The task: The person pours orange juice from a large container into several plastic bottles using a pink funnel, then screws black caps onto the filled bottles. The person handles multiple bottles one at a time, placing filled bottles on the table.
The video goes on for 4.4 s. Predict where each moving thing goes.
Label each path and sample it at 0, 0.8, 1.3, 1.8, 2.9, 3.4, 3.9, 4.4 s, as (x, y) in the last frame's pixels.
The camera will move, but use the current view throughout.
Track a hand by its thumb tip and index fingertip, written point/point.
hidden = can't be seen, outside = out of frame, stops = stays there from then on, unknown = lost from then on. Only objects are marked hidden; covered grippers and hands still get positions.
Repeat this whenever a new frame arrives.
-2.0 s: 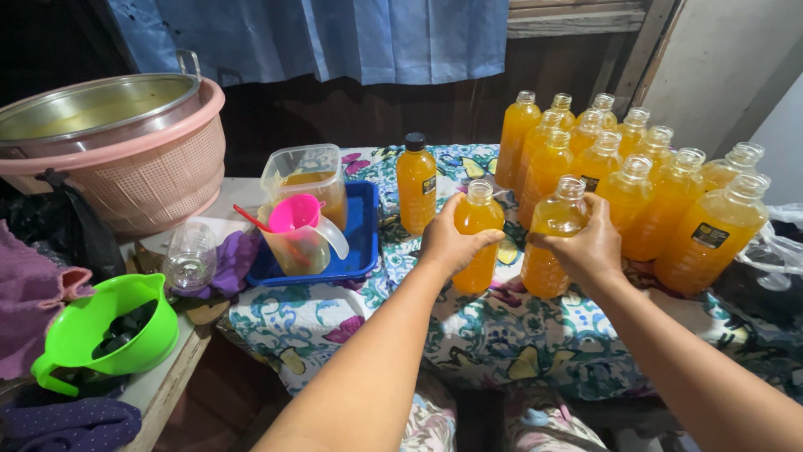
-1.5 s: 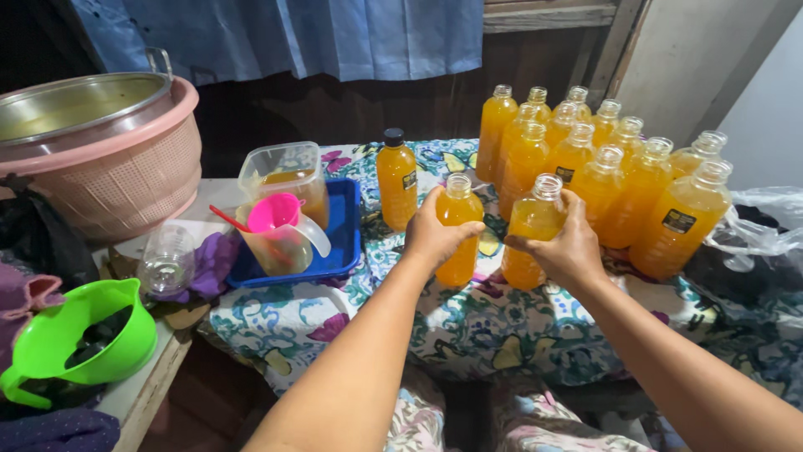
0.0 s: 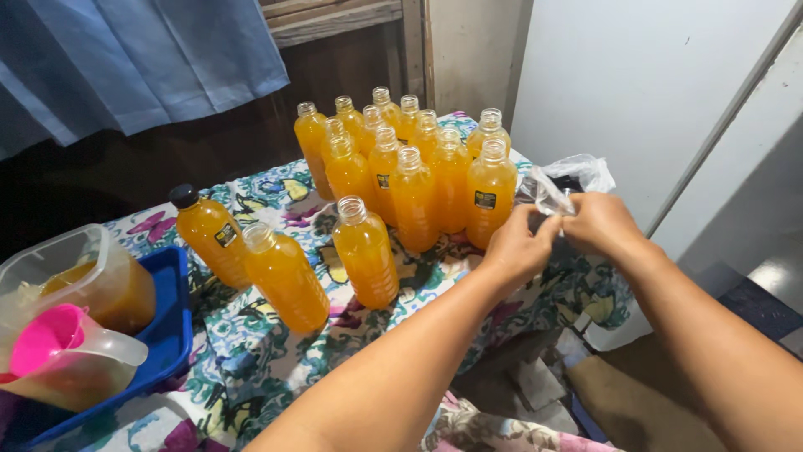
clear plastic bag of black caps: (567, 213) (514, 308) (209, 441) (188, 346) (214, 324) (187, 349) (175, 346) (175, 346)
left hand: (562, 215)/(542, 206) (459, 277)/(500, 282) (169, 417)/(223, 395) (162, 380)/(200, 345) (184, 365)/(176, 345) (158, 344)/(129, 326) (207, 255)/(201, 241) (293, 252)/(275, 236)
right hand: (557, 221)/(561, 213) (452, 325)/(461, 309) outside (212, 402)/(193, 390) (222, 395)/(210, 357) (167, 371)/(137, 332) (205, 276)/(192, 254) (263, 241)/(251, 212)

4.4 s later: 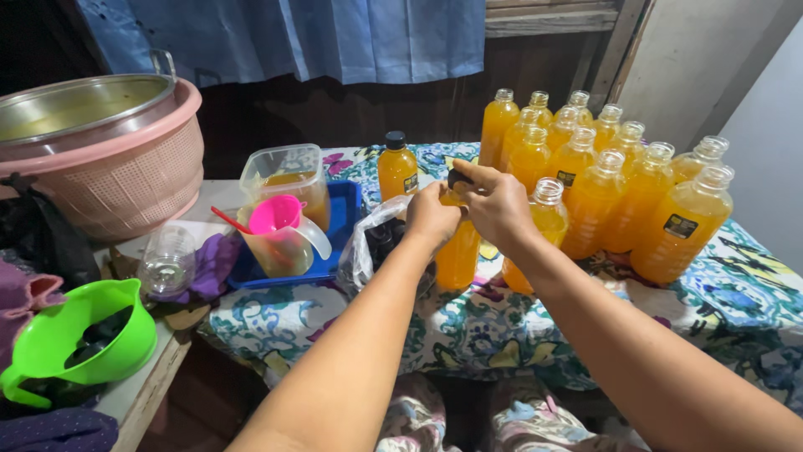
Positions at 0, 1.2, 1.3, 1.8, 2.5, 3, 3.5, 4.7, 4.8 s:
plastic bottle of orange juice: (457, 241) (455, 240) (454, 241) (454, 239) (450, 237) (454, 242) (451, 240) (439, 188) (437, 182)
black bottle cap: (459, 180) (453, 177) (454, 177) (453, 177) (446, 180) (451, 183) (451, 181) (438, 148) (435, 142)
left hand: (471, 209)/(456, 190) (471, 210)/(456, 192) (468, 210)/(458, 190) (467, 211)/(454, 191) (468, 209)/(456, 190) (461, 206)/(454, 187) (464, 209)/(455, 193) (418, 214)/(418, 207) (404, 202)/(402, 192)
right hand: (460, 188)/(456, 161) (445, 187)/(462, 166) (446, 183)/(451, 168) (443, 186)/(452, 170) (451, 188)/(444, 171) (438, 199)/(461, 165) (445, 189)/(457, 170) (436, 223)/(455, 210) (437, 216)/(454, 201)

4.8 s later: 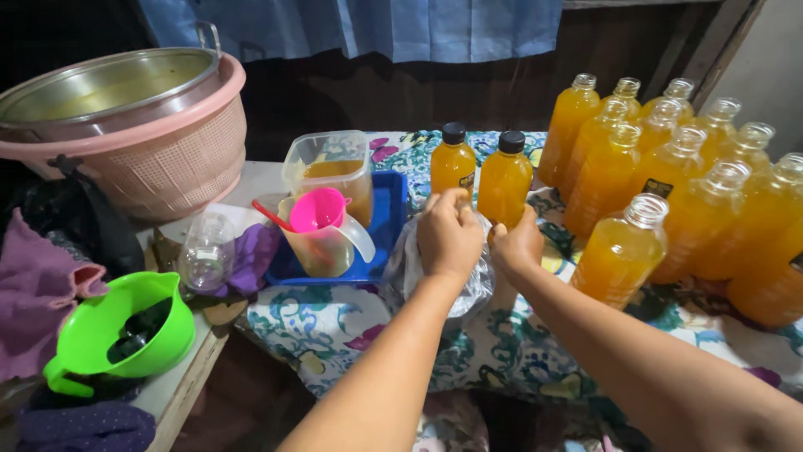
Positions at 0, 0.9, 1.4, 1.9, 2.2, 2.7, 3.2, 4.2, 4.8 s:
plastic bottle of orange juice: (504, 186) (481, 150) (460, 132) (467, 132) stops
plastic bottle of orange juice: (620, 256) (620, 256) (620, 256) (620, 256) (620, 256) (628, 255) (597, 257) (557, 286) (622, 241)
plastic bottle of orange juice: (696, 222) (696, 222) (696, 222) (696, 222) (696, 222) (702, 217) (689, 219) (567, 210) (567, 210)
black bottle cap: (511, 141) (478, 110) (457, 105) stops
left hand: (466, 209)/(465, 197) (473, 184)/(437, 161) (475, 185)/(434, 161) (507, 185)/(489, 165) (601, 232)/(576, 199) (671, 276)/(604, 212) (637, 269)/(587, 222) (596, 298)/(545, 246) (670, 265)/(609, 207)
right hand: (498, 223)/(519, 206) (472, 193)/(485, 173) (458, 197)/(478, 180) (515, 253)/(505, 233) (641, 277)/(660, 261) (679, 236)/(742, 236) (657, 244)/(707, 235) (606, 306)/(592, 264) (607, 272)/(632, 204)

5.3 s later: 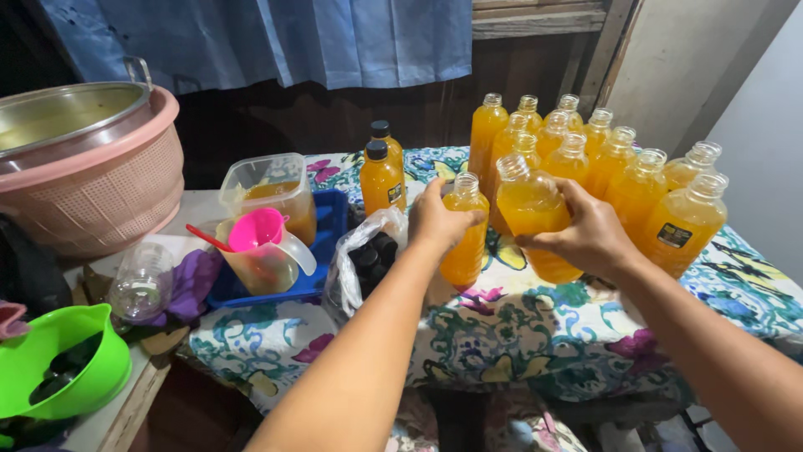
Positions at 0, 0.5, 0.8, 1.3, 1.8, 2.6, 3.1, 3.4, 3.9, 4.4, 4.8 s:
plastic bottle of orange juice: (537, 222) (542, 211) (540, 205) (537, 194) (537, 193) (536, 194) (539, 217) (526, 232) (529, 239) stops
black bottle cap: hidden hidden hidden hidden hidden hidden hidden hidden hidden (384, 240) (411, 209)
left hand: (482, 214)/(448, 182) (482, 216)/(461, 187) (481, 217)/(459, 187) (476, 220)/(457, 187) (478, 219)/(458, 187) (479, 220)/(459, 189) (481, 221)/(460, 189) (482, 219)/(458, 188) (442, 204)/(427, 195) (386, 270)/(379, 255) (391, 236)/(384, 228)
right hand: (522, 242)/(543, 182) (529, 233)/(540, 167) (530, 229)/(535, 162) (536, 225)/(531, 153) (537, 223)/(530, 153) (537, 225)/(531, 154) (523, 237)/(537, 172) (509, 245)/(538, 202) (507, 250)/(546, 208) (507, 254)/(548, 210) (536, 212)/(588, 180)

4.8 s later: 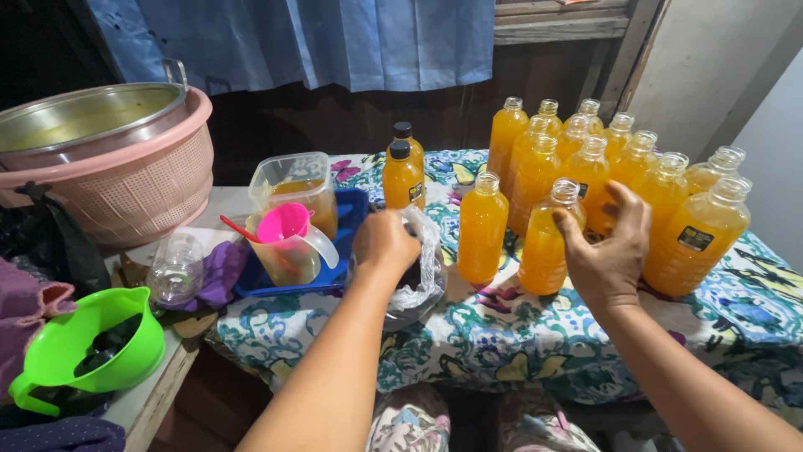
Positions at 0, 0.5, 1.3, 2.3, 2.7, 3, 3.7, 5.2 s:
plastic bottle of orange juice: (482, 232) (482, 232) (481, 234) (482, 234) (482, 233) (481, 233) (481, 234) (468, 209)
black bottle cap: (434, 208) (482, 158) (485, 179) (489, 178) (489, 175) (487, 179) (486, 189) (472, 170)
left hand: (411, 236)/(405, 228) (486, 162)/(489, 150) (499, 213)/(475, 195) (498, 215)/(472, 196) (497, 214)/(476, 195) (496, 214)/(471, 193) (499, 216)/(472, 195) (463, 235)/(447, 211)
right hand: (557, 214)/(611, 184) (496, 150)/(489, 142) (483, 188)/(480, 168) (501, 187)/(469, 175) (477, 190)/(477, 163) (490, 186)/(471, 170) (466, 187)/(497, 181) (463, 243)/(486, 228)

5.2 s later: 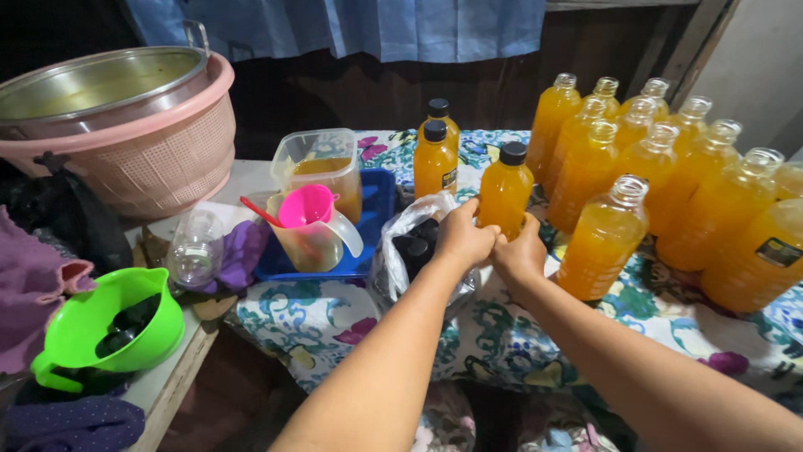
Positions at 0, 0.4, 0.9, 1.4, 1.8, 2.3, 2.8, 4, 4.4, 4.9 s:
plastic bottle of orange juice: (604, 244) (604, 244) (604, 244) (604, 244) (604, 244) (612, 232) (599, 235) (505, 255) (531, 261) (630, 231)
plastic bottle of orange juice: (504, 196) (485, 171) (480, 159) stops
labeled plastic bottle of orange juice: (765, 257) (765, 257) (765, 257) (765, 257) (765, 257) (802, 247) (801, 252) (611, 271) (673, 325) (673, 325)
black bottle cap: (513, 152) (490, 131) (484, 122) stops
left hand: (498, 226)/(480, 197) (488, 199)/(469, 171) (468, 183)/(469, 175) (428, 188)/(434, 180) (563, 187)/(546, 176) (639, 251)/(576, 193) (624, 252)/(582, 208) (530, 267)/(486, 219) (553, 275)/(517, 217) (661, 252)/(622, 171)
right hand: (496, 233)/(523, 217) (470, 211)/(505, 196) (468, 197)/(497, 185) (464, 184)/(472, 161) (656, 196)/(677, 174) (749, 232)/outside (726, 244)/outside (537, 245)/(583, 212) (600, 224)/(649, 201) (596, 268)/(637, 169)

